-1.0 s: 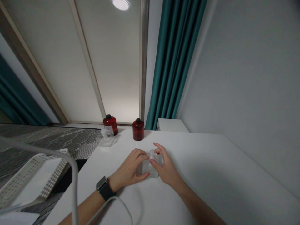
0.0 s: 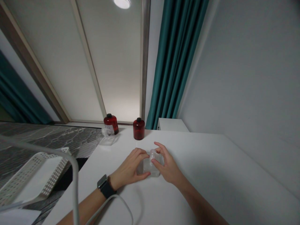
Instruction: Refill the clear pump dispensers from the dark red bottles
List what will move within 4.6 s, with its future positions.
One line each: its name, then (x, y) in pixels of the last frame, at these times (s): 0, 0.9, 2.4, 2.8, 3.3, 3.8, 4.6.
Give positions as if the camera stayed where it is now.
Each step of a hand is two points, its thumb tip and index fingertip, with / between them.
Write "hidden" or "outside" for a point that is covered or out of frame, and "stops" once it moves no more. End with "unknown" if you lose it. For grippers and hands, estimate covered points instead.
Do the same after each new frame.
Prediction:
right hand: (153, 160)/(153, 144) (152, 162)/(153, 145) (153, 161)/(155, 142) (157, 162)/(156, 142) (158, 164)/(156, 143) (158, 165)/(155, 143) (155, 162)/(154, 144)

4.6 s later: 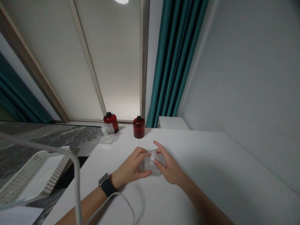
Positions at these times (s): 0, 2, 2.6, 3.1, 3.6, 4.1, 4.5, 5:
clear pump dispenser: (153, 163) (153, 141) (151, 135) stops
clear square dispenser bottle: (108, 137) (108, 137) (108, 137) (108, 137) (106, 135) (106, 136) (99, 134) (105, 136)
dark red bottle: (111, 123) (111, 123) (111, 123) (111, 123) (111, 123) (110, 124) (114, 126) (124, 142)
black bottle cap: (109, 114) (109, 114) (109, 114) (109, 114) (109, 114) (108, 116) (112, 118) (124, 131)
white pump head: (104, 130) (104, 130) (104, 130) (104, 130) (103, 131) (104, 133) (96, 131) (105, 131)
left hand: (150, 172)/(152, 157) (144, 163)/(149, 151) (144, 165)/(150, 156) (124, 143)/(126, 145) (108, 135)/(96, 128) (108, 138)/(100, 132) (102, 135)/(92, 131) (110, 137)/(102, 129)
right hand: (155, 160)/(154, 142) (153, 141)/(153, 132) (150, 133)/(152, 127) (148, 143)/(145, 142) (120, 131)/(118, 127) (108, 120)/(113, 114) (108, 123)/(114, 117) (119, 140)/(125, 129)

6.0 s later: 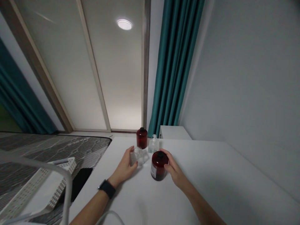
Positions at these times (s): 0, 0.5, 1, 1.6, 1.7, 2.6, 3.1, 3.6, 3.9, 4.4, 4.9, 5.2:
dark red bottle: (159, 166) (155, 173) (154, 172) (153, 172) (153, 172) (153, 172) (153, 172) (153, 172) (153, 172) (153, 173) (153, 173) (158, 166)
black bottle cap: (160, 154) (156, 162) (154, 161) (155, 162) (155, 162) (155, 161) (154, 160) (154, 160) (147, 155) (131, 148) (123, 159) (123, 161)
left hand: (137, 162)/(135, 147) (145, 160)/(150, 154) (154, 162)/(159, 159) (153, 162)/(156, 160) (154, 163)/(154, 161) (153, 165)/(153, 157) (152, 165)/(151, 159) (153, 164)/(148, 159) (147, 157)/(144, 154) (133, 150)/(125, 148) (124, 162)/(128, 157) (125, 163)/(128, 153)
right hand: (163, 164)/(160, 150) (150, 178)/(157, 154) (153, 177)/(160, 148) (152, 180)/(158, 150) (152, 180)/(157, 151) (152, 178)/(158, 151) (152, 178)/(158, 151) (151, 178)/(157, 152) (151, 179)/(158, 152) (151, 178)/(157, 152) (152, 176)/(158, 151) (156, 167)/(164, 147)

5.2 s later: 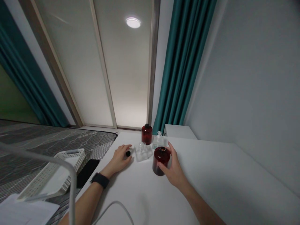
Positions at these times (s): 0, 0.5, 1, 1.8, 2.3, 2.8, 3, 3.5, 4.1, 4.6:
clear square dispenser bottle: (143, 153) (145, 153) (146, 153) (148, 155) (159, 163) stops
dark red bottle: (161, 161) (167, 154) (168, 151) (169, 148) stops
white pump head: (142, 146) (141, 146) (142, 146) (147, 152) (157, 165) (156, 166) (158, 165) (158, 163) (159, 164) (156, 162)
left hand: (130, 156)/(133, 147) (139, 159)/(137, 144) (142, 156)/(139, 147) (147, 161)/(144, 147) (155, 172)/(155, 157) (156, 174)/(155, 157) (156, 174)/(155, 158) (156, 174)/(155, 157) (157, 177)/(155, 159) (155, 174)/(153, 157)
right hand: (160, 162)/(168, 143) (167, 155)/(173, 140) (167, 153)/(172, 140) (174, 156)/(178, 142) (154, 166)/(155, 163) (154, 167)/(153, 165) (156, 168)/(154, 158) (159, 167)/(157, 151) (157, 168)/(160, 148) (164, 163)/(160, 150)

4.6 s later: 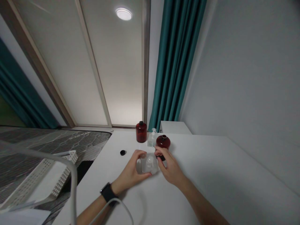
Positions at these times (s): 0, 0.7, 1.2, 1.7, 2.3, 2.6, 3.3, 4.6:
white pump head: (150, 159) (152, 161) (151, 160) (151, 159) (151, 161) (152, 162) (155, 161) (169, 152)
right hand: (158, 161)/(154, 147) (151, 167)/(153, 148) (154, 164)/(154, 147) (154, 166)/(155, 148) (155, 166)/(154, 148) (152, 166)/(154, 148) (156, 164)/(152, 153) (168, 148)/(170, 143)

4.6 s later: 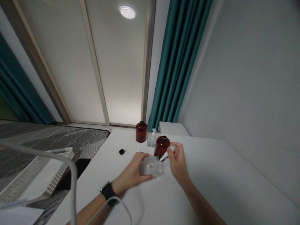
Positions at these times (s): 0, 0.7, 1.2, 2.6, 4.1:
clear square dispenser bottle: (151, 167) (151, 167) (151, 167) (146, 161) (145, 161)
dark red bottle: (162, 147) (162, 147) (162, 147) (162, 149) (167, 164)
white pump head: (169, 152) (177, 151) (176, 150) hidden hidden
left hand: (150, 177)/(150, 157) (149, 175)/(151, 157) (149, 175)/(151, 157) (146, 168)/(145, 151) (146, 168)/(145, 151)
right hand: (168, 148)/(170, 143) (176, 150)/(175, 147) (174, 151)/(175, 146) (160, 146)/(167, 139) (163, 163)/(169, 151)

